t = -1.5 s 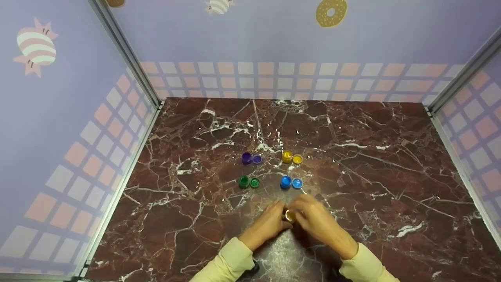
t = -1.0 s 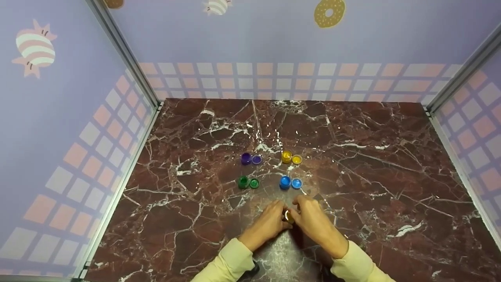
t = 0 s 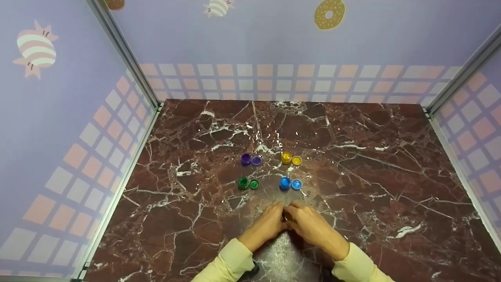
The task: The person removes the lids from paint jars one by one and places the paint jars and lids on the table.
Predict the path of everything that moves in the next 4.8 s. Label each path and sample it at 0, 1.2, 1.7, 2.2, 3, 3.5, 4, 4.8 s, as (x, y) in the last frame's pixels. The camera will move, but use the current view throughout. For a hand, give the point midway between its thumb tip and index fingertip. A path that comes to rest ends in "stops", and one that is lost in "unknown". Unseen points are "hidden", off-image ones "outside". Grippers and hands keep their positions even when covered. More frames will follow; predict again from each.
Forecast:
ochre yellow paint jar lid: hidden (290, 216) (290, 214) hidden hidden hidden (292, 213) (299, 206)
right hand: (284, 215) (291, 201) (285, 210) (284, 213) (282, 213) (286, 213) (289, 210) (297, 202)

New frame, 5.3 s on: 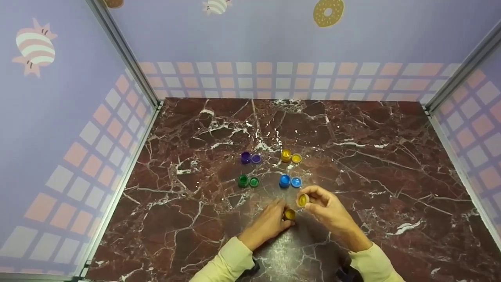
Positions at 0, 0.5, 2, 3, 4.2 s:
ochre yellow paint jar: (290, 215) (281, 213) (242, 204) stops
ochre yellow paint jar lid: (302, 201) (302, 199) (305, 195) (285, 186) (258, 201)
left hand: (288, 213) (279, 210) (241, 203) stops
right hand: (300, 197) (300, 195) (301, 193) (283, 184) (253, 199)

